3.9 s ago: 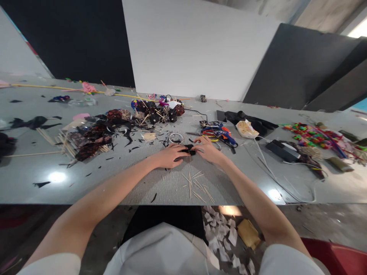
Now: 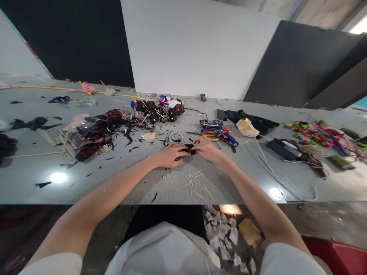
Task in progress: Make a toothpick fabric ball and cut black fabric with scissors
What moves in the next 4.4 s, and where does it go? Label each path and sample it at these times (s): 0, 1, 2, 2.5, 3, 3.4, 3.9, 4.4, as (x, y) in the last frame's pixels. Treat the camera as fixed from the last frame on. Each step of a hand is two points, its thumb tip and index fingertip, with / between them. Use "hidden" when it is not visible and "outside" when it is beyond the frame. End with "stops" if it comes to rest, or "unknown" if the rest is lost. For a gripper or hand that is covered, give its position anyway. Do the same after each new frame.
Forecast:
right hand: (196, 149)/(190, 151) (198, 148)/(193, 149) (201, 142)/(202, 143) (201, 142)/(202, 143) (202, 143)/(203, 144) (199, 143)/(200, 143) (202, 145)/(194, 146) (198, 150)/(190, 150)

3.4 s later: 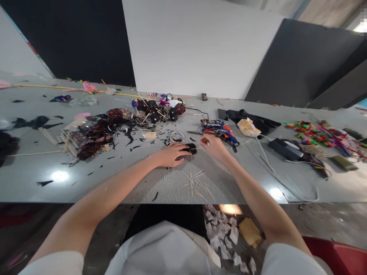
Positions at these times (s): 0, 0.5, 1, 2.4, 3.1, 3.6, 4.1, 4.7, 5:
right hand: (201, 143)/(201, 142) (203, 144)/(196, 146) (199, 149)/(191, 150) (200, 148)/(195, 151) (199, 148)/(199, 149) (200, 147)/(199, 148) (198, 149)/(193, 150) stops

